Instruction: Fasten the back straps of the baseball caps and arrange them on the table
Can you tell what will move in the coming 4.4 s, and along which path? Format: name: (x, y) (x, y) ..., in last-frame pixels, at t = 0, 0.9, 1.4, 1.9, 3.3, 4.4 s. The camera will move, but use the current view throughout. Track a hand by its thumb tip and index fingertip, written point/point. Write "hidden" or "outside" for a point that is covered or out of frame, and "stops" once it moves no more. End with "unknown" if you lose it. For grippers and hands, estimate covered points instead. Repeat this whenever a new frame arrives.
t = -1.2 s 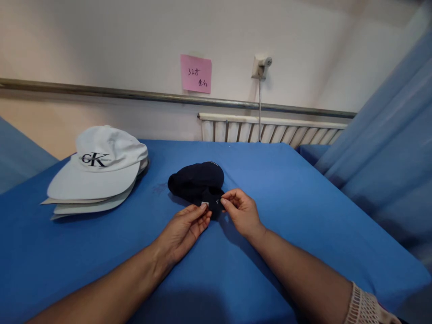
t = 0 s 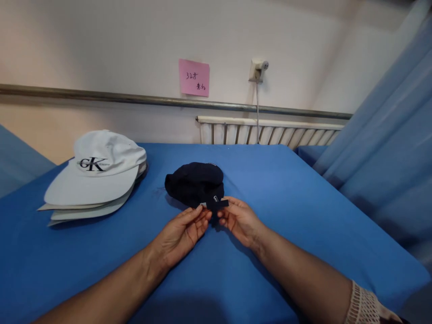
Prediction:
left hand: (202, 209)/(204, 207) (215, 222)/(221, 207) (207, 210)/(207, 203) (207, 213)/(207, 210) (203, 222)/(206, 219) (208, 221)/(215, 220)
right hand: (220, 203)/(220, 202) (223, 202)/(227, 209) (217, 209)/(219, 207) (214, 207)/(213, 208) (212, 220)/(213, 219) (220, 208)/(224, 211)

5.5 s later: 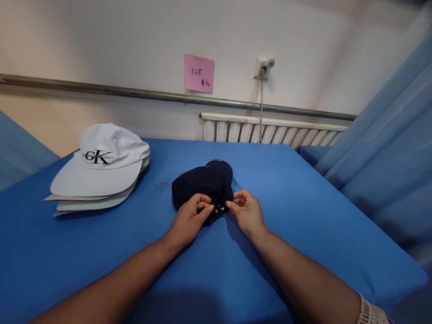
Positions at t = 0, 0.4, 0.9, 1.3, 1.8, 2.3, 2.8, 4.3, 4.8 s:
left hand: (215, 206)/(212, 206) (214, 207)/(210, 208) (217, 215)/(215, 210) (216, 215)/(217, 210) (216, 214)/(218, 212) (217, 216)/(219, 212) (217, 214)/(219, 213) (221, 221)/(226, 204) (205, 204)/(210, 203)
right hand: (226, 202)/(232, 199) (225, 202)/(231, 200) (226, 204)/(232, 200) (226, 205)/(229, 201) (226, 204)/(229, 201) (226, 204)/(229, 201) (224, 205)/(227, 202) (229, 197)/(235, 201) (223, 214)/(214, 199)

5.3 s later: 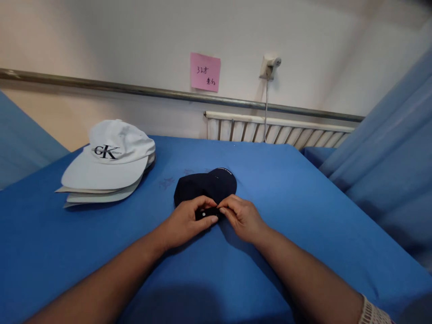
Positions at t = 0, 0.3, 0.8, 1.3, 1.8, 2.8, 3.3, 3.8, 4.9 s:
left hand: (216, 215)/(218, 209) (214, 211)/(217, 209) (217, 214)/(215, 210) (214, 210)/(213, 202) (210, 203)/(208, 197) (213, 208)/(211, 202) (212, 212)/(214, 204) (212, 222)/(217, 209) (210, 210)/(209, 207)
right hand: (222, 210)/(215, 211) (224, 212)/(218, 207) (223, 206)/(223, 209) (224, 209)/(226, 215) (227, 205)/(225, 203) (222, 210)/(220, 205) (223, 208)/(218, 205) (228, 213)/(223, 209) (221, 220)/(220, 220)

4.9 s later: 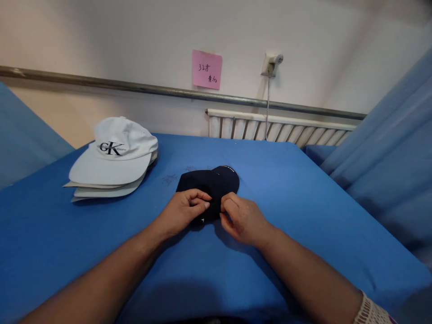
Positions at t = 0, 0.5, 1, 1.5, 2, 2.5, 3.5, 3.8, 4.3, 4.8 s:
navy baseball cap: (208, 187) (208, 187) (208, 183) (209, 182) (209, 182) (208, 177) (217, 175) (214, 174) (212, 176) (216, 185)
left hand: (212, 204)/(211, 202) (213, 207)/(212, 203) (213, 203)/(212, 201) (211, 217)/(216, 203) (211, 220)/(211, 211) (204, 198)/(202, 204) (208, 194)/(212, 190) (194, 186)/(200, 179) (187, 185)/(194, 177) (189, 182)/(201, 180)
right hand: (223, 214)/(221, 214) (222, 213)/(223, 220) (230, 207)/(225, 204) (228, 207)/(223, 205) (232, 205)/(229, 204) (236, 199)/(234, 199) (239, 184)/(232, 183) (240, 185)/(237, 182) (240, 188)/(232, 181) (238, 185)/(233, 183)

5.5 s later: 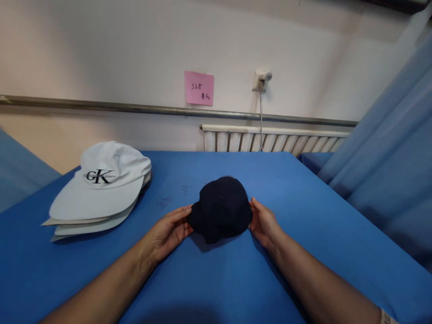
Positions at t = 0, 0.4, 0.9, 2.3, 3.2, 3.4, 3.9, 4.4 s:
navy baseball cap: (221, 210) (220, 213) (221, 211) (221, 214) (220, 216) (218, 217) (217, 218) (217, 214)
left hand: (194, 212)/(198, 208) (199, 217)/(200, 206) (196, 217)/(198, 208) (201, 214)/(199, 217) (202, 209)/(203, 212) (201, 205)/(201, 210) (196, 229)/(197, 222) (189, 220)/(190, 220)
right hand: (250, 197)/(243, 200) (237, 216)/(240, 205) (247, 205)/(246, 208) (245, 209)/(243, 212) (240, 213)/(238, 216) (237, 215)/(235, 215) (239, 214)/(238, 217) (243, 213)/(242, 215)

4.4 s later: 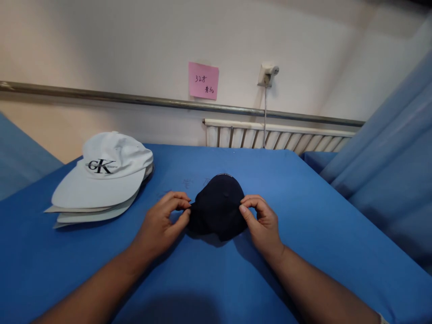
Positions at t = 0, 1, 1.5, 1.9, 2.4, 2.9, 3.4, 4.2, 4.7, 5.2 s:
navy baseball cap: (218, 208) (214, 205) (215, 206) (215, 208) (205, 221) (208, 223) (207, 218) (216, 194) (213, 198) (203, 207)
left hand: (190, 213)/(191, 212) (185, 203)/(188, 201) (185, 204)/(189, 201) (184, 201)/(187, 199) (178, 193)/(181, 192) (191, 213)/(198, 204) (191, 199)/(196, 191) (203, 164)/(211, 162) (191, 206)/(190, 206) (173, 201)/(169, 205)
right hand: (245, 208)/(243, 210) (240, 200)/(235, 198) (238, 199)/(234, 198) (249, 197)/(243, 197) (237, 230)/(229, 229) (251, 198)/(247, 195) (249, 198)/(248, 195) (247, 202)/(249, 206) (244, 206)/(247, 212) (231, 212)/(232, 216)

